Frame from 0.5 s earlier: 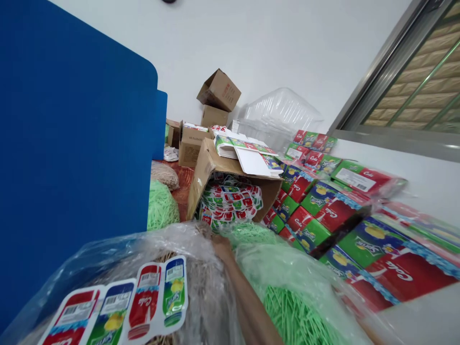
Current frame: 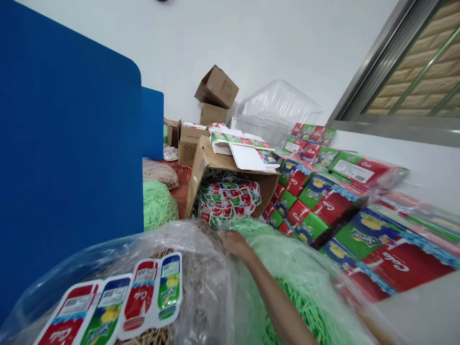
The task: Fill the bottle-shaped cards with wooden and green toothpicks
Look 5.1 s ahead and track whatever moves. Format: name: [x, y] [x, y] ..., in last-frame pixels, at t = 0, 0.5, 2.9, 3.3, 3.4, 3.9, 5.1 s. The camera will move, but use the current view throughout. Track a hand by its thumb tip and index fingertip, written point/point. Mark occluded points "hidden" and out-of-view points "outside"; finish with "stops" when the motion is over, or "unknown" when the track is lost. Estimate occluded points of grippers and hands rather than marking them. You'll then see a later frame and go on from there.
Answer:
clear plastic bag of green toothpicks: [287, 287] [301, 318] outside outside outside outside outside
right hand: [217, 239]/[220, 234] [243, 279]/[246, 281] [252, 212]/[243, 222] unknown

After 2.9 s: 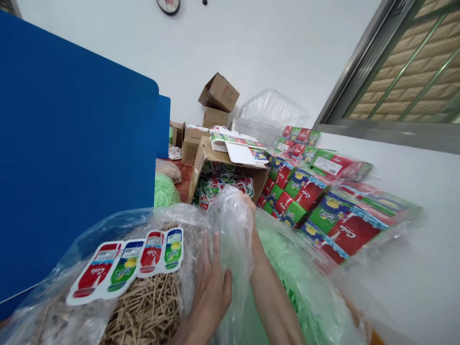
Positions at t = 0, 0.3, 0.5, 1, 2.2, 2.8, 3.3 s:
clear plastic bag of green toothpicks: [280, 278] [288, 296] [279, 302] [267, 298] [268, 303] [267, 301] [272, 301]
left hand: [221, 268]/[216, 234] [234, 273]/[228, 241] [219, 269]/[225, 246] [218, 267]/[228, 252] [213, 306]/[218, 309] outside/[233, 335] outside

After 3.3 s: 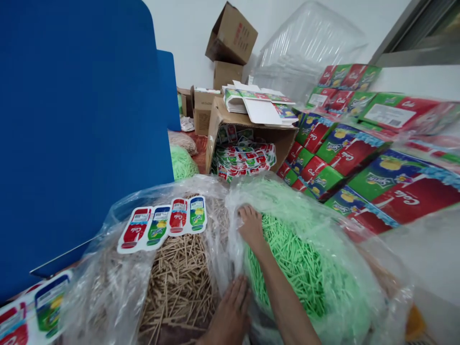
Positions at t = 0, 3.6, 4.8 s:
bottle-shaped cola and lemon card: [146, 228] [140, 226] [229, 307]
left hand: [253, 312]/[252, 289] [121, 215]/[119, 218] [232, 286]/[225, 291]
right hand: [243, 219]/[237, 212] [203, 241]/[199, 226] [266, 259]/[268, 264]

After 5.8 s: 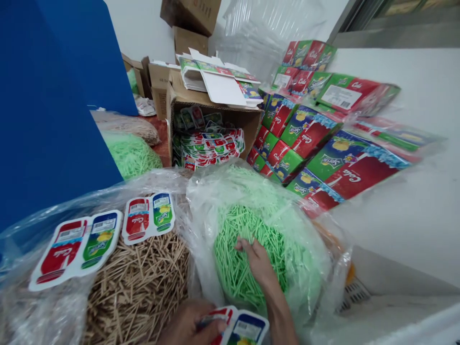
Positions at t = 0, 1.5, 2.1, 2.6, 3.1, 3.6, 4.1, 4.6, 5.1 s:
bottle-shaped cola and lemon card: [231, 329] [247, 304] [168, 294] [164, 315] [161, 309] [176, 314] [174, 319] [182, 327] [178, 326]
small bunch of green toothpicks: [243, 243] hidden [241, 261] [217, 279] [203, 285] [196, 275] [182, 276] [194, 272] [191, 274]
left hand: [227, 320]/[223, 336] [236, 286]/[244, 291] [164, 285]/[159, 288] [156, 290]/[158, 288] [148, 296]/[153, 296] [174, 303]/[164, 318] [176, 312]/[173, 315] [182, 307]/[178, 318] [180, 309]/[178, 314]

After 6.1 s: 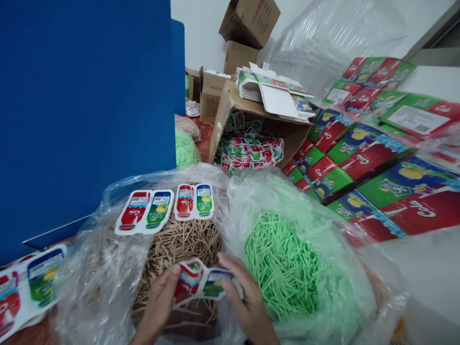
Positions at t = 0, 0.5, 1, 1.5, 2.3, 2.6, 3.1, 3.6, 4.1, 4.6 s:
bottle-shaped cola and lemon card: [202, 283] [176, 271] [157, 290] [171, 303] [150, 297] [155, 301] [199, 316] [199, 321] [202, 319] [201, 314]
left hand: [180, 263]/[194, 264] [184, 261]/[179, 257] [170, 277]/[163, 277] [181, 285]/[175, 285] [155, 281]/[151, 276] [161, 287]/[157, 289] [206, 306]/[194, 313] [202, 318]/[201, 311] [200, 322]/[205, 291] [188, 315]/[194, 309]
right hand: [221, 279]/[211, 262] [195, 259]/[189, 264] [230, 314]/[221, 316] [228, 306]/[215, 294] [214, 297]/[205, 298] [216, 274]/[210, 281] [215, 251]/[213, 262] [219, 257]/[211, 256] [210, 285]/[205, 264] [225, 267]/[218, 259]

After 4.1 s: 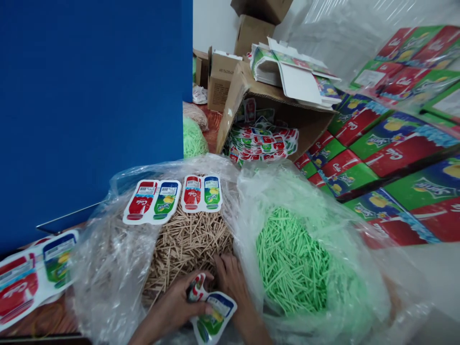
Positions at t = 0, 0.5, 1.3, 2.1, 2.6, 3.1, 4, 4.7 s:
bottle-shaped cola and lemon card: [210, 310] [209, 304] [186, 319] [179, 324] [188, 326] [199, 327] [204, 302] [214, 303]
small bunch of green toothpicks: hidden hidden hidden [210, 286] [219, 285] [204, 269] [230, 288] [252, 271]
left hand: [208, 313]/[213, 283] [195, 305]/[201, 298] [194, 279]/[194, 297] unknown
right hand: [216, 275]/[212, 256] [235, 262]/[226, 253] [200, 271]/[198, 269] [219, 273]/[210, 266] [215, 290]/[206, 274] [201, 259]/[187, 262] [217, 292]/[214, 287] [251, 252]/[241, 265]

